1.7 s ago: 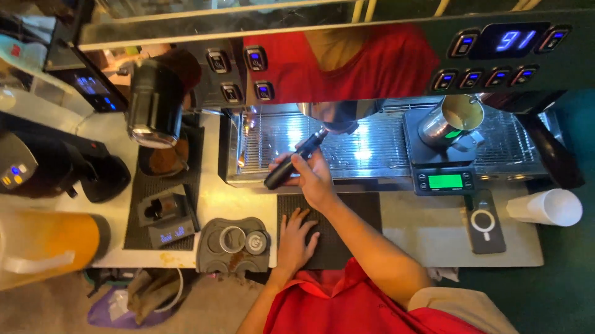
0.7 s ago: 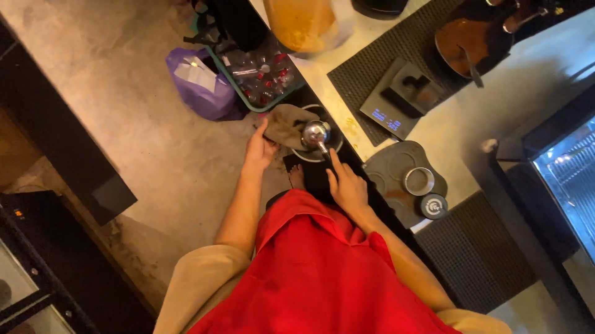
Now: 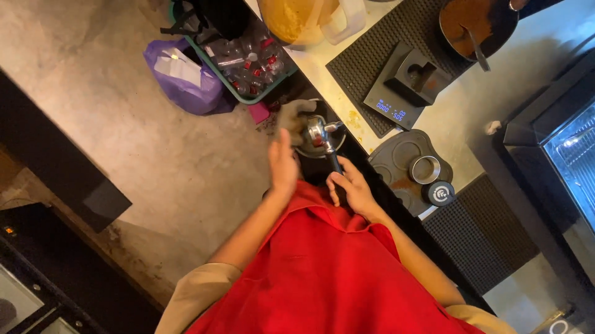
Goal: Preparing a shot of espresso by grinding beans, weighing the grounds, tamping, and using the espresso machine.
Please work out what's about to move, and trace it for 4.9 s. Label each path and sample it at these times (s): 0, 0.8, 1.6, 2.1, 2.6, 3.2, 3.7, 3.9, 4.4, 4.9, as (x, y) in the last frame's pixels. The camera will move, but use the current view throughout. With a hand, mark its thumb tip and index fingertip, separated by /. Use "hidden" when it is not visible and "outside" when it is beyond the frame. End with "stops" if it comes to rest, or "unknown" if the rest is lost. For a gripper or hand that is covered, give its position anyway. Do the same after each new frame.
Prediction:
portafilter with black handle: (328, 148) (349, 158) (338, 155) (331, 145) (366, 190) (477, 225) (473, 133) (462, 80) (454, 83) (454, 83)
brown and yellow cloth: (294, 119) (312, 116) (315, 142) (267, 131) (316, 127) stops
metal dosing ring: (425, 170) (425, 170) (425, 170) (425, 170) (425, 170) (458, 185) (469, 110) (454, 58) (431, 66) (431, 66)
left hand: (284, 131)/(281, 139) (307, 132)/(306, 132) (321, 155)/(319, 138) (240, 134)/(237, 129) (391, 194)/(397, 169) (451, 208)/(472, 161) (409, 128)/(434, 61) (387, 95)/(416, 43) (393, 87)/(403, 34) (367, 67)/(377, 57)
right hand: (333, 172)/(328, 154) (358, 170)/(343, 162) (344, 169)/(332, 163) (336, 167)/(338, 147) (364, 206)/(360, 193) (481, 241)/(476, 229) (472, 142)/(467, 148) (466, 86)/(469, 102) (410, 137)/(417, 117) (480, 55)/(502, 52)

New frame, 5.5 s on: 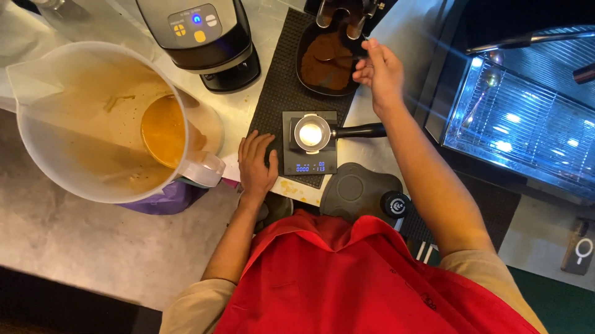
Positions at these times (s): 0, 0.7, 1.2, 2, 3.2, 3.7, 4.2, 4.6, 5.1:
metal spoon: (349, 61) (356, 59) (375, 49) (369, 70) (375, 58) (353, 79) (358, 110) (379, 86) (359, 62)
right hand: (371, 41)/(361, 46) (369, 66)/(359, 56) (392, 59)/(383, 51) (400, 66)/(387, 64) (398, 67)/(390, 58) (369, 76)/(364, 84) (395, 113)/(383, 103) (407, 102)/(398, 90) (386, 69)/(377, 61)

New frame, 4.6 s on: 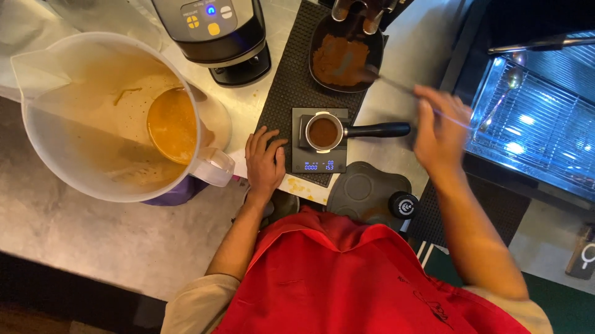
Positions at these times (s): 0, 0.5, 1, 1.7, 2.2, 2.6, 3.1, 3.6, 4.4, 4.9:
metal spoon: (395, 84) (373, 59) (363, 73) (385, 135) (369, 74) (367, 66) (391, 102) (363, 74) (404, 89) (379, 71)
right hand: (424, 102)/(415, 90) (402, 66)/(393, 58) (385, 74)/(377, 69) (412, 148)/(399, 140) (397, 74)/(387, 70) (402, 67)/(390, 61) (427, 118)/(414, 106) (390, 71)/(379, 69) (445, 100)/(436, 91) (414, 74)/(404, 68)

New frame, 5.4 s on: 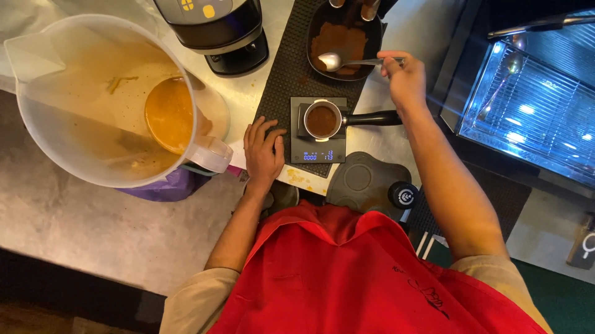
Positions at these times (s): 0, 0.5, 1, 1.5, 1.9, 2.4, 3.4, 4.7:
portafilter with black handle: (351, 119) (351, 119) (351, 119) (351, 119) (351, 119) (346, 119) (361, 237) (364, 229)
metal dosing ring: (323, 120) (323, 120) (323, 120) (323, 120) (323, 120) (322, 111) (376, 221) (398, 192)
round black coffee distributor with logo: (403, 196) (403, 196) (403, 196) (403, 196) (403, 196) (403, 196) (403, 196) (377, 221)
metal spoon: (358, 62) (375, 104) (370, 61) (380, 81) (373, 63) (343, 38) stops
left hand: (278, 137)/(284, 132) (279, 136)/(284, 133) (277, 137)/(283, 132) (278, 138)/(283, 133) (277, 137)/(283, 133) (272, 137)/(280, 131) (380, 244)/(408, 214) (375, 243)/(396, 217)
right hand: (389, 57)/(377, 55) (415, 113)/(404, 105) (396, 53)/(385, 53) (421, 82)/(407, 76) (406, 68)/(403, 57) (355, 109)/(373, 137) (361, 248)/(353, 259) (368, 245)/(362, 254)

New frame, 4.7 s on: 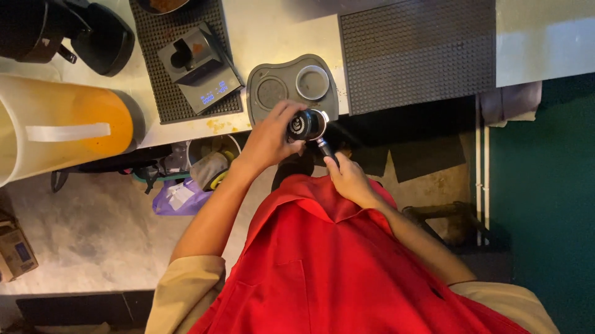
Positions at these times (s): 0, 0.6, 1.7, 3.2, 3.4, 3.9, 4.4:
portafilter with black handle: (322, 144) (322, 141) (323, 145) (509, 38) (460, 49) (225, 92) (111, 69)
round black coffee distributor with logo: (301, 124) (312, 123) (276, 97) stops
left hand: (302, 146)/(307, 108) (316, 137)/(315, 107) (340, 148)/(342, 114) (519, 47)/(522, 49) (470, 56)/(462, 47) (242, 112)/(243, 103) (174, 106)/(160, 93)
right hand: (326, 157)/(331, 169) (329, 156)/(333, 165) (328, 154)/(329, 154) outside (491, 55)/(477, 74) (244, 98)/(248, 111) (120, 82)/(131, 92)

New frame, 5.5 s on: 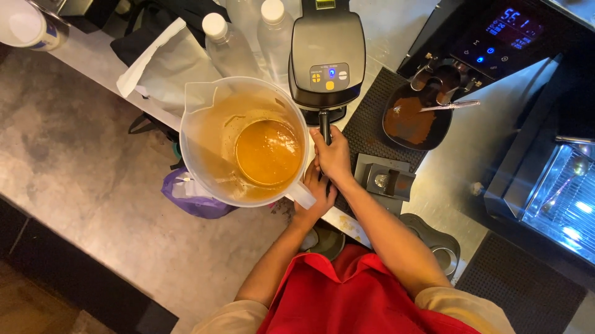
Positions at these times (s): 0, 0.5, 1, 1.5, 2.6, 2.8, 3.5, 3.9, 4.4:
portafilter with black handle: (324, 121) (343, 177) outside outside outside stops
left hand: (334, 185)/(329, 173) (329, 185)/(330, 170) (477, 296)/(479, 290) (534, 297)/(534, 280) outside outside outside outside (593, 297)/(585, 248)
right hand: (313, 130)/(314, 138) (336, 194)/(338, 204) (584, 327)/(573, 307) outside outside outside outside outside outside

